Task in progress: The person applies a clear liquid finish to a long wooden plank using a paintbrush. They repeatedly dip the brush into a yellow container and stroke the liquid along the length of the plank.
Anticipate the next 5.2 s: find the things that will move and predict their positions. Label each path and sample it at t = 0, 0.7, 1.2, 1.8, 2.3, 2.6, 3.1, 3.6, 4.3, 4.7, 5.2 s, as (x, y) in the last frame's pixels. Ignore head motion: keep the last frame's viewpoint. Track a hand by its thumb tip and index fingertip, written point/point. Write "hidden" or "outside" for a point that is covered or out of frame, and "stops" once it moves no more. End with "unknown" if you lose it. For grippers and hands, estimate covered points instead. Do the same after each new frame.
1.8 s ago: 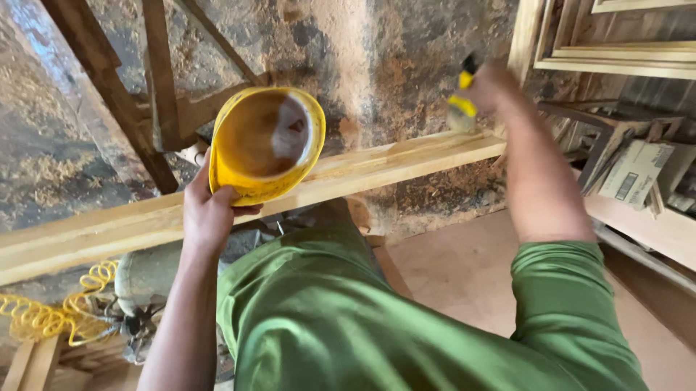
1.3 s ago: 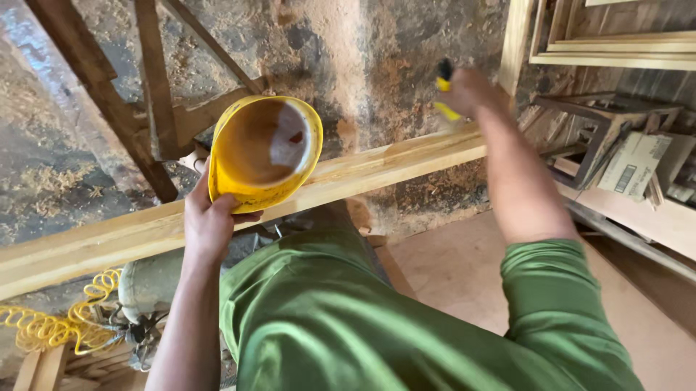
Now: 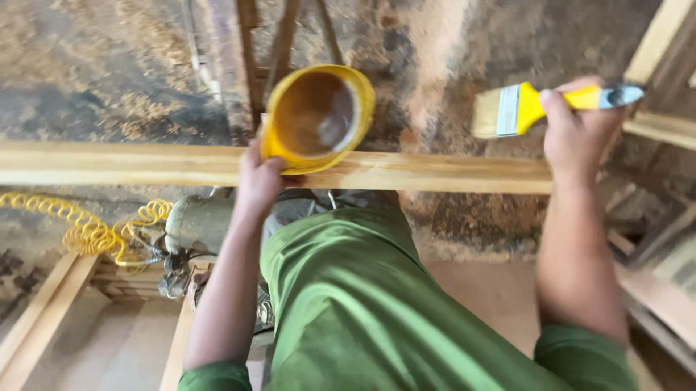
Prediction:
yellow plastic container: (318, 118) (330, 124) (329, 114) (287, 127) (265, 108) (274, 119) (287, 122) (291, 119) (307, 116) (406, 136) (502, 131)
yellow paintbrush with black tip: (549, 105) (385, 113) (448, 118) (476, 120) (345, 111) (527, 144) (384, 136) (431, 134) (380, 144) (568, 158) (667, 138)
left hand: (283, 160)/(281, 122) (291, 156)/(275, 117) (286, 154)/(279, 116) (244, 166)/(241, 120) (233, 159)/(241, 133) (237, 161)/(246, 129) (244, 159)/(251, 111) (248, 158)/(253, 110) (266, 150)/(278, 118) (361, 157)/(373, 127) (469, 161)/(476, 138)
right hand: (545, 94)/(552, 97) (379, 107)/(392, 103) (464, 112)/(470, 113) (466, 101)/(477, 103) (345, 99)/(359, 106) (508, 126)/(523, 132) (385, 125)/(387, 131) (428, 120)/(430, 126) (395, 131)/(399, 141) (565, 139)/(567, 142) (664, 131)/(663, 136)

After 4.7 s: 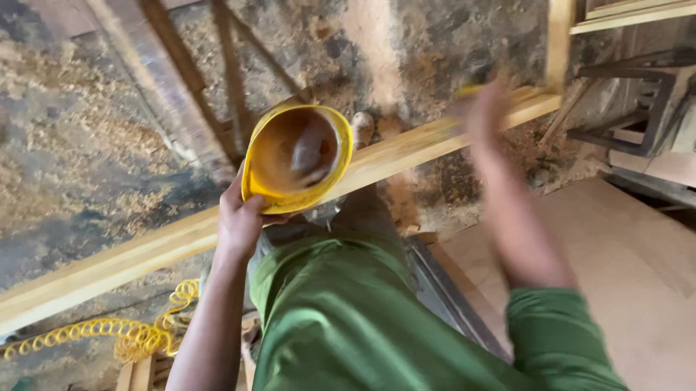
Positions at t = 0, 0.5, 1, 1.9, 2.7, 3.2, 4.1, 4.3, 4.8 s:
yellow plastic container: (297, 157) (388, 110) (418, 94) (365, 110) (232, 172) (197, 195) (197, 183) (166, 207) (122, 297)
yellow paintbrush with black tip: (465, 104) (554, 41) (482, 39) (535, 14) (436, 52) (273, 78) (220, 136) (219, 96) (178, 174)
left hand: (261, 197)/(263, 164) (368, 152)/(367, 127) (398, 136)/(390, 107) (361, 158)/(356, 138) (242, 222)/(238, 204) (206, 246)/(192, 223) (197, 235)/(168, 212) (185, 256)/(175, 237) (161, 332)/(160, 310)
right hand: (453, 88)/(459, 90) (547, 36)/(549, 41) (479, 35)/(481, 42) (525, 11)/(535, 14) (433, 48)/(444, 47) (264, 70)/(266, 64) (212, 133)/(211, 125) (227, 82)/(229, 78) (176, 172)/(176, 168)

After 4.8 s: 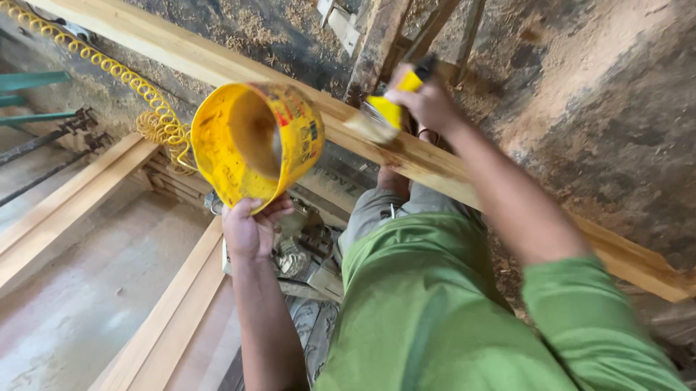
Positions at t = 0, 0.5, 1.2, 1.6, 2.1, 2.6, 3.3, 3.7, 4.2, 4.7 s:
yellow plastic container: (258, 146) (259, 154) (287, 136) (336, 114) (415, 143) (473, 193) (520, 208) (511, 210) (519, 214) (522, 209)
yellow paintbrush with black tip: (391, 101) (370, 92) (459, 140) (494, 174) (530, 234) (521, 247) (560, 285) (627, 330) (604, 290) (615, 305)
left hand: (255, 202)/(268, 183) (256, 209)/(270, 190) (273, 188)/(287, 172) (308, 160)/(318, 145) (366, 173)/(386, 151) (420, 204)/(450, 167) (464, 214)/(494, 175) (457, 209)/(475, 169) (466, 211)/(482, 172) (467, 205)/(482, 166)
right hand: (392, 98)/(396, 95) (369, 85)/(374, 88) (452, 132)/(462, 127) (489, 178)/(501, 160) (533, 219)/(543, 224) (532, 241)/(536, 248) (567, 273)/(570, 278) (639, 324)/(650, 333) (614, 281)/(615, 288) (628, 309)/(639, 318)

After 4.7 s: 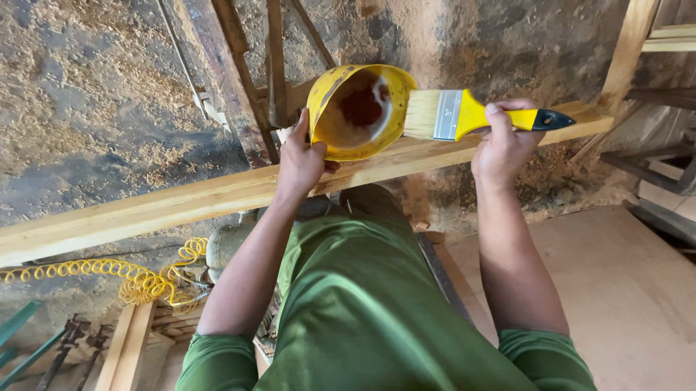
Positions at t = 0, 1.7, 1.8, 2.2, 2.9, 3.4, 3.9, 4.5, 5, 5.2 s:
yellow plastic container: (360, 112) (316, 95) (317, 100) (377, 95) (410, 70) (411, 68) (397, 67) (315, 76) (227, 134) (221, 142)
yellow paintbrush with black tip: (484, 116) (427, 124) (489, 123) (639, 104) (662, 116) (510, 73) (670, 42) (598, 37) (325, 33) (456, 28)
left hand: (317, 146)/(305, 109) (283, 141)/(289, 113) (289, 142)/(297, 118) (347, 139)/(354, 121) (374, 114)/(384, 106) (372, 111)/(385, 103) (363, 114)/(374, 103) (293, 134)/(303, 122) (227, 190)/(228, 173) (225, 197)/(225, 180)
right hand: (494, 109)/(506, 108) (435, 109)/(436, 116) (496, 111)/(496, 108) (638, 94)/(646, 100) (653, 107)/(661, 113) (517, 79)/(527, 74) (679, 42)/(679, 42) (580, 43)/(587, 40) (339, 17)/(333, 18) (457, 10)/(452, 7)

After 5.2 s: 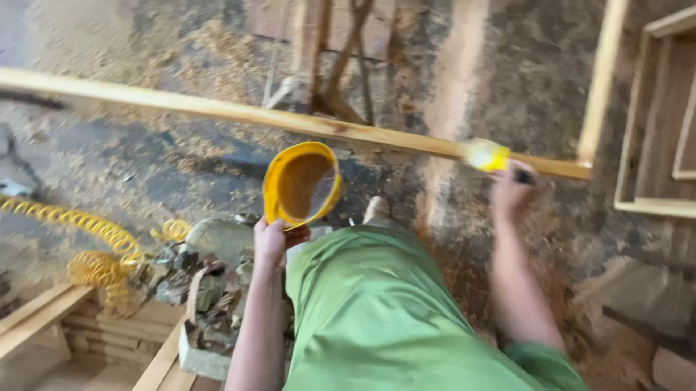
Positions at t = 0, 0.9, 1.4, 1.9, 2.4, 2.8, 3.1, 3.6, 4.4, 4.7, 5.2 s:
yellow plastic container: (302, 185) (374, 182) (441, 184) (444, 192) (446, 201) (435, 188) (420, 177) (380, 164) (358, 156) (340, 152) (353, 159)
yellow paintbrush with black tip: (499, 162) (579, 204) (488, 187) (515, 220) (515, 239) (556, 207) (519, 185) (587, 203) (512, 177) (420, 155) (536, 189)
left hand: (286, 225)/(291, 213) (344, 204)/(352, 180) (403, 195)/(413, 171) (405, 201)/(411, 173) (411, 204)/(417, 182) (402, 199)/(410, 195) (391, 193)/(396, 191) (357, 190)/(363, 186) (336, 184)/(345, 180) (318, 179)/(328, 174) (324, 178)/(331, 172)
right hand: (501, 150)/(498, 148) (591, 212)/(590, 206) (488, 193)/(495, 187) (532, 239)/(537, 230) (512, 254)/(521, 250) (543, 217)/(550, 216) (509, 196)/(517, 188) (571, 210)/(576, 207) (496, 190)/(494, 187) (419, 171)/(422, 161) (507, 186)/(510, 183)

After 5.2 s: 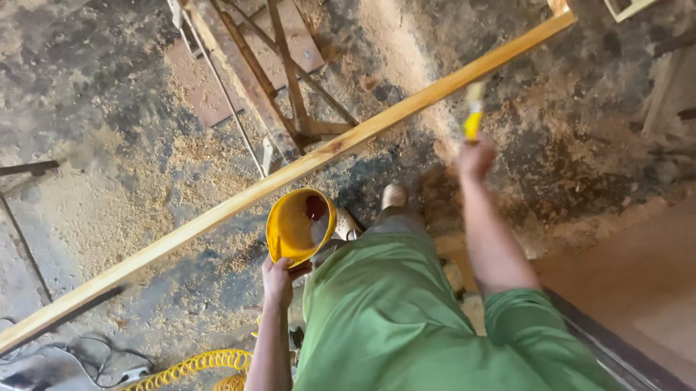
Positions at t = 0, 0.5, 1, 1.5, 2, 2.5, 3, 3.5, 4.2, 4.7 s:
yellow plastic container: (301, 226) (283, 231) (259, 234) (283, 232) (302, 224) (274, 233) (220, 266) (166, 287) (161, 281) (161, 279)
yellow paintbrush with black tip: (473, 122) (412, 141) (321, 188) (447, 150) (377, 181) (394, 152) (429, 128) (315, 197) (267, 225) (351, 181)
left hand: (288, 260)/(293, 248) (278, 264)/(284, 254) (255, 270)/(263, 259) (270, 266)/(276, 255) (283, 253)/(290, 244) (263, 273)/(272, 260) (214, 308)/(222, 294) (162, 332)/(168, 319) (155, 321)/(161, 306) (152, 316)/(165, 302)
right hand: (447, 139)/(448, 133) (416, 158)/(418, 155) (330, 199)/(329, 198) (435, 157)/(438, 152) (388, 192)/(387, 180) (413, 167)/(413, 161) (427, 143)/(434, 135) (331, 208)/(320, 193) (273, 219)/(275, 216) (347, 184)/(349, 183)

